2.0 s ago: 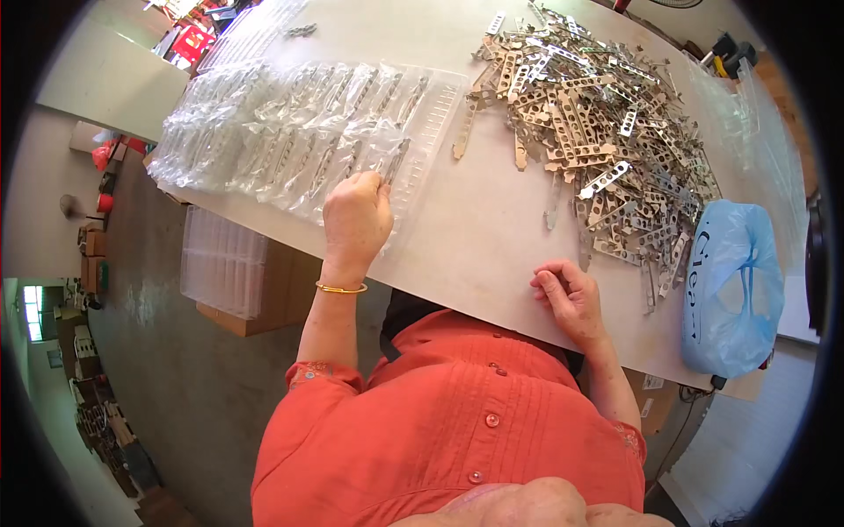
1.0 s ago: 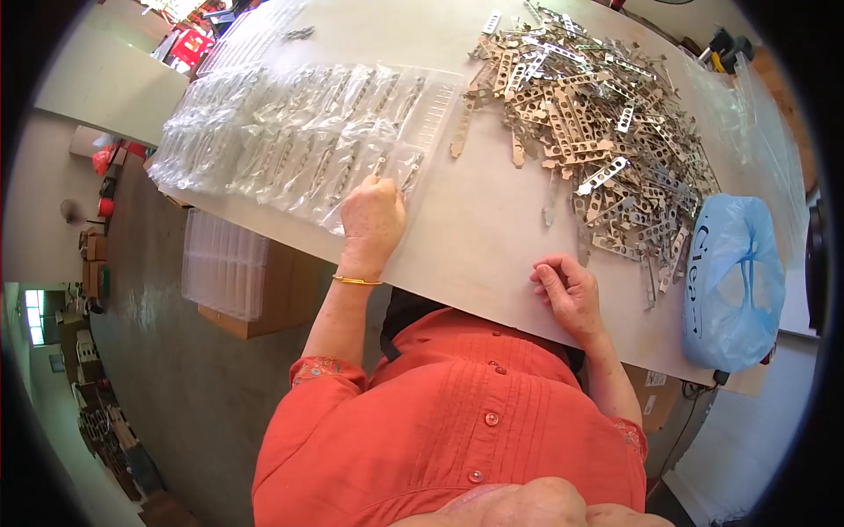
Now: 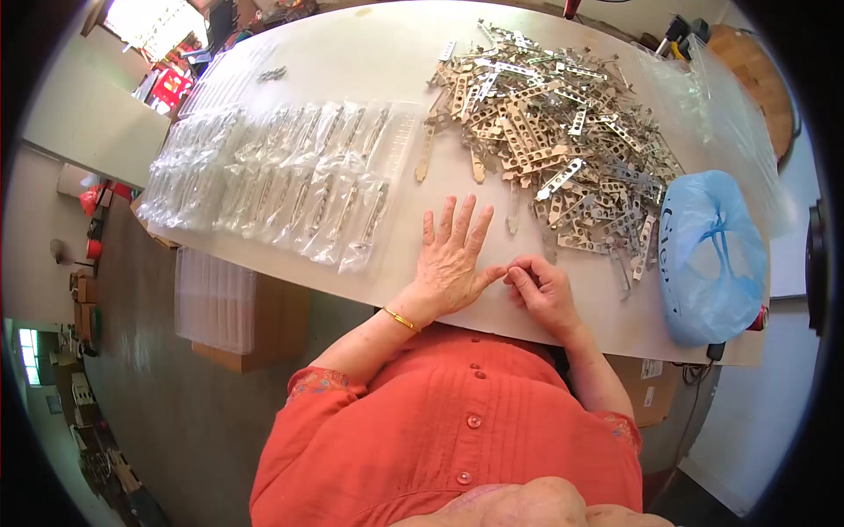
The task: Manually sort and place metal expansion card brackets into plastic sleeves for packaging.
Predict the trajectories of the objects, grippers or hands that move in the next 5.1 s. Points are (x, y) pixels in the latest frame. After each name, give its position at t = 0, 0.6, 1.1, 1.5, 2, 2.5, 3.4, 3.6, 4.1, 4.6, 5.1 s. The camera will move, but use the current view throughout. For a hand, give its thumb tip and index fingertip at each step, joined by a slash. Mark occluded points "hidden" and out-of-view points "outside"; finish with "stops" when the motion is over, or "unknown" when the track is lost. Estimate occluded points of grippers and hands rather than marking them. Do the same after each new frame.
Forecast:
perforated metal bracket: hidden hidden hidden hidden hidden hidden (535, 159) (537, 165) (532, 178) (521, 196) (523, 220)
right hand: (516, 273)/(512, 273) (506, 273)/(506, 270) (501, 276)/(503, 269) (501, 278)/(501, 269) (499, 275)/(500, 267) (502, 263)/(503, 259) (558, 169)/(557, 145) (558, 170)/(556, 148) (538, 189)/(543, 174) (552, 196)/(553, 201) (555, 231)/(550, 237)

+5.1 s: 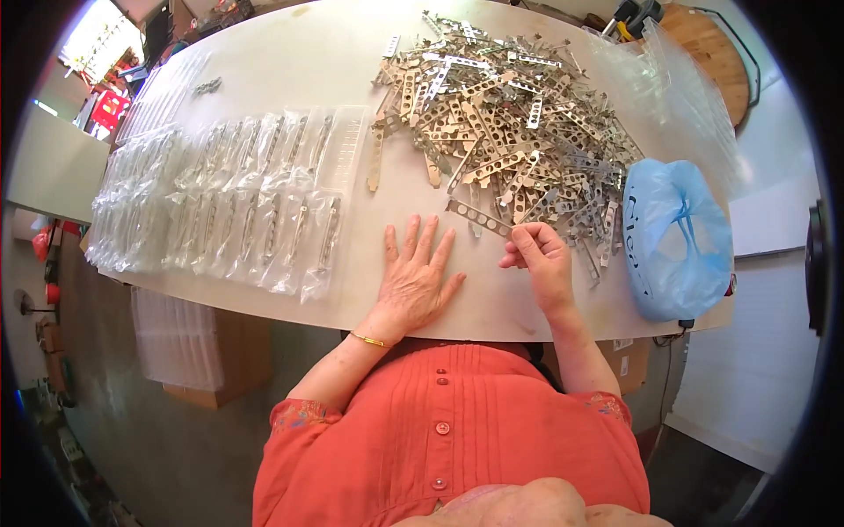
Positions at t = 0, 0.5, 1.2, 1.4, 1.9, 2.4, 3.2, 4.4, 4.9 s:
perforated metal bracket: (485, 221) (467, 239) (468, 243) (469, 240) (460, 250) (491, 203) (462, 193) (449, 194) (445, 199)
perforated metal bracket: (463, 163) (463, 163) (463, 163) (463, 163) (463, 163) (463, 163) (463, 163) (467, 168) (478, 173)
left hand: (462, 275)/(449, 229) (438, 257)/(428, 221) (439, 260)/(436, 239) (440, 261)/(437, 242) (450, 256)/(451, 248) (500, 185)/(501, 186) (454, 167)/(463, 171) (441, 181)/(448, 176) (435, 175)/(443, 173)
right hand: (520, 230)/(515, 236) (508, 237)/(503, 245) (506, 231)/(501, 236) (505, 227)/(500, 231) (477, 228)/(474, 226) (515, 170)/(512, 157) (507, 146)/(505, 143) (483, 162)/(471, 152) (500, 165)/(484, 152)

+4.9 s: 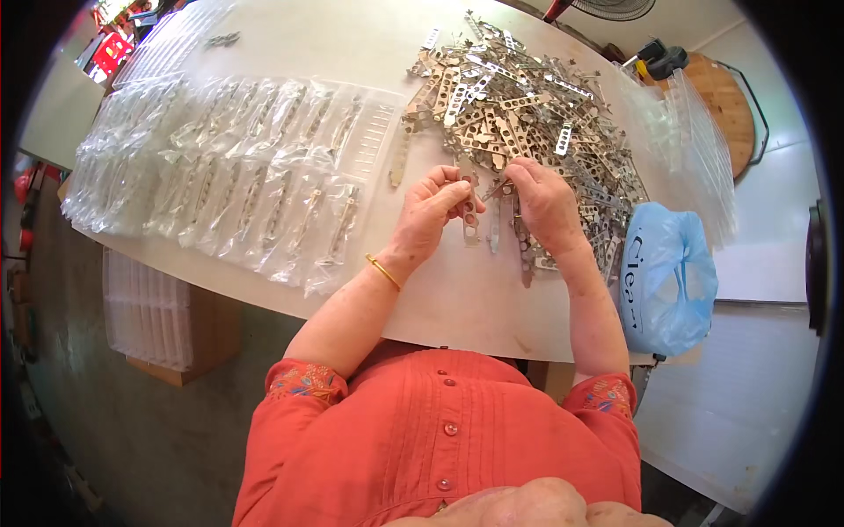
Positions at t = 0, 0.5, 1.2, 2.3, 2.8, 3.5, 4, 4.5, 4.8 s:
perforated metal bracket: (470, 208) (453, 196) (478, 213) (464, 226) (468, 228) (478, 227) stops
perforated metal bracket: (498, 186) (495, 205) (506, 195) (516, 217) (505, 224) (528, 239) (517, 238) (501, 242) (490, 243)
left hand: (464, 183)/(471, 182) (458, 177)/(465, 180) (493, 215)/(486, 201) (476, 195)/(481, 205) (480, 196)/(483, 200) (486, 204)/(488, 205) (478, 198)/(484, 193) (480, 198)/(478, 198) (483, 201)/(481, 204)
right hand: (525, 184)/(513, 169) (528, 208)/(513, 195) (524, 206)/(530, 190) (528, 214)/(526, 223) (520, 220)/(516, 224) (545, 231)/(537, 237) (532, 232)/(520, 235) (508, 242)/(506, 241) (495, 244)/(495, 247)

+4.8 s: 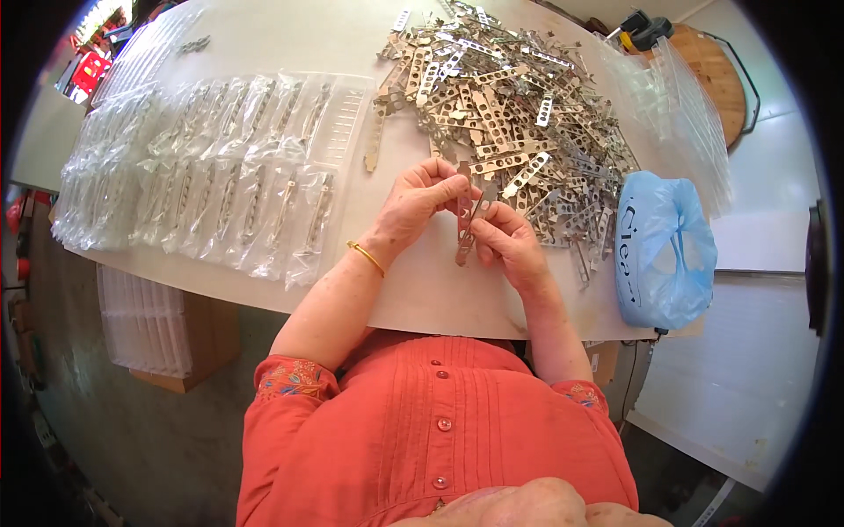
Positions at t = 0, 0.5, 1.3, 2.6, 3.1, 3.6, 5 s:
perforated metal bracket: (464, 204) (485, 214) (469, 213) (452, 202) (457, 209) stops
perforated metal bracket: (477, 223) (497, 218) (485, 211) (474, 216) stops
right hand: (479, 222)/(479, 226) (500, 209)/(480, 196) (495, 207)/(488, 205) (480, 212)/(476, 208) stops

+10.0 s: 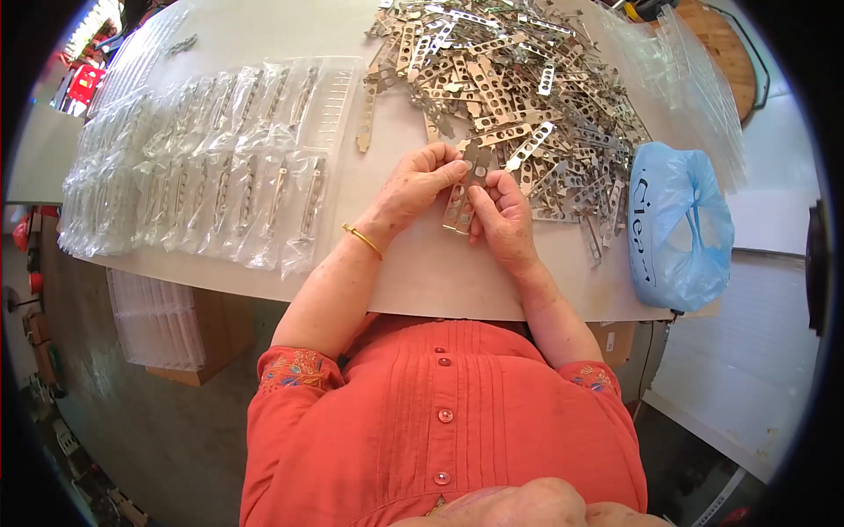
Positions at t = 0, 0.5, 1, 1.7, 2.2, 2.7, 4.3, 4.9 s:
left hand: (466, 165)/(468, 167) (468, 168)/(469, 170) (463, 168)/(463, 168) (474, 175)/(476, 175) (479, 175)/(480, 177) (480, 175)/(480, 177) (461, 160)/(464, 155) (462, 162)/(467, 158)

